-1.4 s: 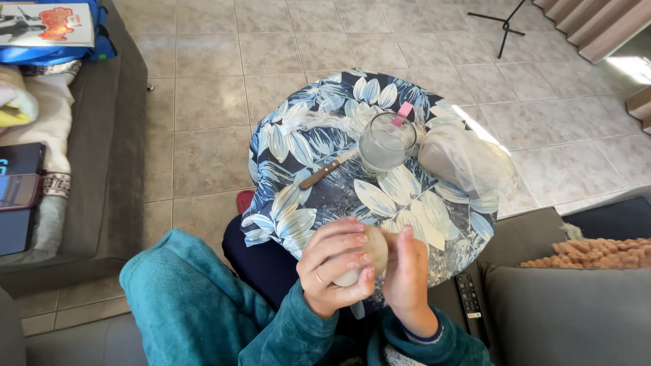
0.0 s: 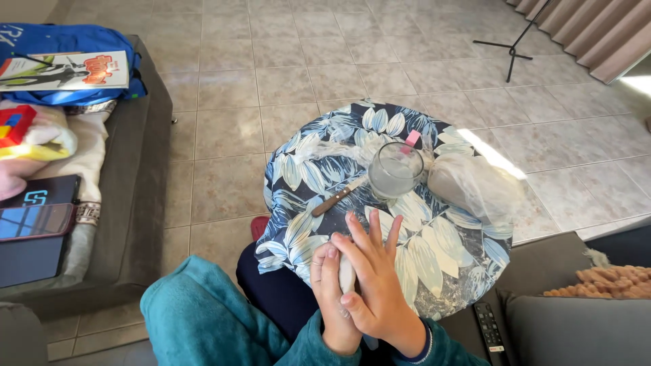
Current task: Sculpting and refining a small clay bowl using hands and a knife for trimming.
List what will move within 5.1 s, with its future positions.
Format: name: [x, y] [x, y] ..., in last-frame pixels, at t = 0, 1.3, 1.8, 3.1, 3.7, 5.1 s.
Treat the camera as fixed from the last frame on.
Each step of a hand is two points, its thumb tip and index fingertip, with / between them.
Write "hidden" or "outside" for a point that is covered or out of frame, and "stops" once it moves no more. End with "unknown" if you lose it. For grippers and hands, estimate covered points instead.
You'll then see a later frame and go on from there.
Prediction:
small clay bowl: [346, 274] [334, 271] [354, 296] [350, 299] [309, 268] [320, 268]
left hand: [327, 254]/[340, 247] [314, 260]/[319, 254] [359, 323]/[342, 290] [322, 306]/[340, 289] [277, 255]/[296, 244] [288, 245]/[303, 244]
right hand: [347, 293]/[340, 234] [358, 289]/[325, 279] [391, 303]/[341, 266] [404, 316]/[334, 313] [366, 315]/[343, 278] [335, 297]/[322, 259]

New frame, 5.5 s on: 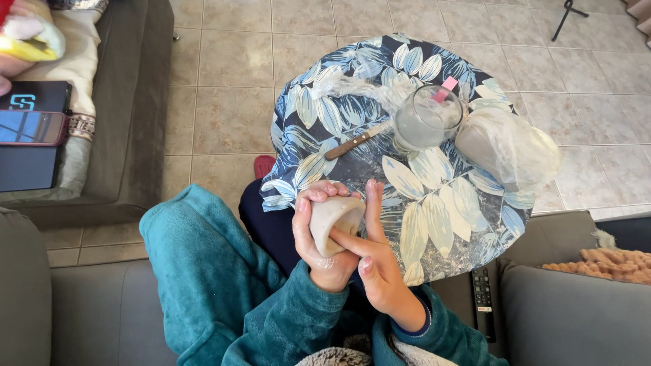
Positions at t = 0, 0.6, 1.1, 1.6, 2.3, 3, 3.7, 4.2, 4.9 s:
small clay bowl: [336, 224] [358, 231] [372, 237] [370, 224] [384, 229] [361, 224] [356, 223] [362, 230] [384, 243]
left hand: [301, 204]/[321, 200] [348, 233]/[356, 217] [362, 231]/[369, 221] [349, 190]/[363, 194] [371, 196]/[383, 200] [336, 195]/[349, 198] [330, 199]/[346, 198] [342, 214]/[358, 212] [370, 221]/[383, 224]
right hand: [370, 259]/[330, 227] [421, 236]/[343, 232] [447, 221]/[371, 228] [400, 271]/[371, 235] [412, 249]/[390, 224] [404, 242]/[371, 225] [383, 255]/[358, 224] [423, 274]/[354, 243] [455, 234]/[393, 224]

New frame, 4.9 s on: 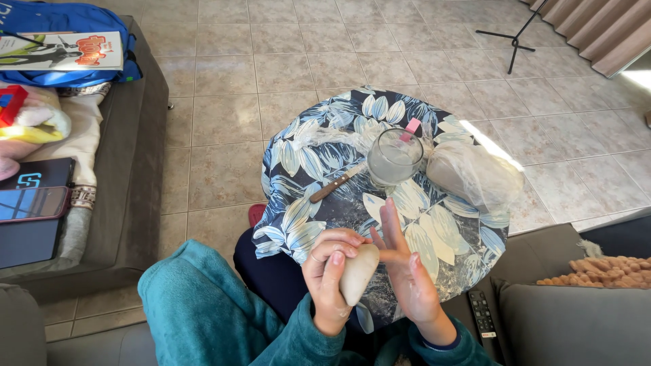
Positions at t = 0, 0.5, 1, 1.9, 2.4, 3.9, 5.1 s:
small clay bowl: [357, 271] [324, 268] [323, 260] [332, 262] [335, 270] [369, 282] [361, 238]
left hand: [340, 252]/[353, 253] [300, 255]/[318, 248] [298, 249]/[316, 243] [305, 237]/[317, 237] [309, 244]/[321, 244] [316, 244]/[370, 229] [356, 283]/[357, 216]
right hand: [420, 254]/[364, 252] [379, 307]/[326, 284] [412, 255]/[338, 255] [362, 311]/[343, 247] [353, 322]/[330, 275] [342, 324]/[372, 226] [470, 246]/[397, 193]

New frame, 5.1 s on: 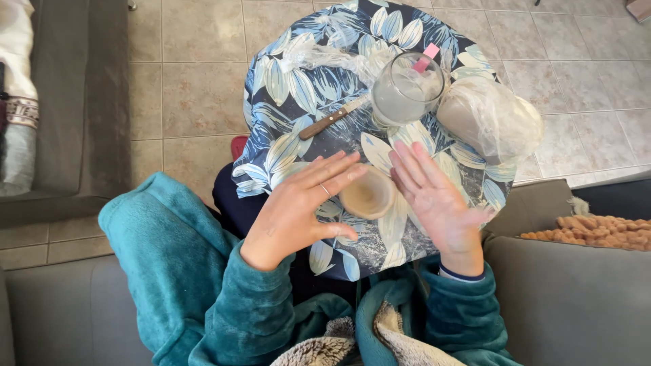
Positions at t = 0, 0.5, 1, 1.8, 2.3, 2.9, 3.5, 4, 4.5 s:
small clay bowl: [366, 192] [370, 192] [371, 191] [363, 185] [366, 187] [365, 185] [370, 193] [375, 200] [375, 217]
left hand: [355, 240]/[365, 166] [371, 232]/[387, 173] [365, 222]/[387, 172] [372, 228]/[352, 139] [359, 228]/[382, 177] [348, 234]/[368, 195] [368, 234]/[361, 142] [357, 216]/[382, 153] [357, 230]/[385, 167]
right hand: [495, 214]/[413, 143] [491, 196]/[452, 194] [484, 197]/[466, 209] [397, 187]/[401, 166] [386, 185]/[383, 163] [368, 176]/[367, 162] [380, 186]/[377, 165] [380, 201]/[402, 149] [411, 215]/[412, 155]

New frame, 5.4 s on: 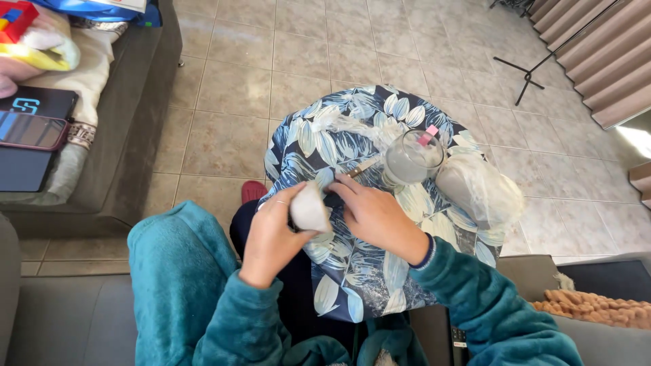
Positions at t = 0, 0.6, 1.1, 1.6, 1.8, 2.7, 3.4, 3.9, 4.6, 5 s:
small clay bowl: [308, 208] [350, 222] [362, 224] [364, 222] [365, 222] [365, 224] [366, 226] [370, 226] [342, 212] [309, 189]
wooden-handled knife: [354, 173] [382, 212] [421, 235] [396, 259] [396, 257] [393, 251] [389, 238] [404, 210] [445, 214] [436, 247]
left hand: [320, 231]/[304, 182] [360, 246]/[335, 200] [369, 252]/[350, 204] [369, 248]/[357, 213] [368, 248]/[357, 212] [367, 250]/[357, 216] [366, 251]/[362, 221] [370, 251]/[363, 219] [337, 235]/[321, 191] [283, 174]/[304, 158]
right hand: [349, 212]/[331, 189] [390, 240]/[401, 213] [428, 264]/[430, 245] [409, 289]/[402, 258] [409, 289]/[402, 258] [411, 284]/[396, 252] [414, 285]/[394, 241] [421, 245]/[408, 204] [457, 257]/[456, 228] [445, 268]/[453, 235]

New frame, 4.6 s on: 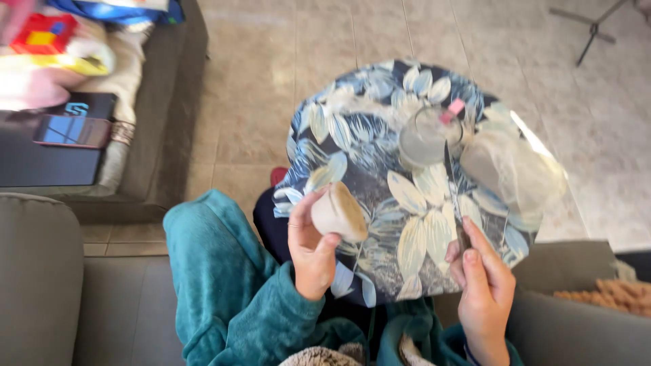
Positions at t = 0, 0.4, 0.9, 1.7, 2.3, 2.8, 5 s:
small clay bowl: [339, 212] [310, 190] [340, 246] [323, 285] [330, 276] [340, 274] [325, 221]
wooden-handled knife: [457, 208] [449, 244] [490, 306] [498, 330] [514, 331] [474, 330] [599, 216]
left hand: [334, 235]/[319, 192] [285, 177]/[304, 160] [317, 233]/[378, 188] [332, 282]/[351, 279] [348, 268]/[358, 263] [359, 268]/[368, 263] [315, 210]/[319, 194]
right hand: [470, 254]/[469, 223] [458, 265]/[468, 231] [507, 315]/[507, 299] [534, 338]/[515, 342] [604, 340]/[547, 339] [546, 353]/[476, 343] [572, 302]/[568, 250]

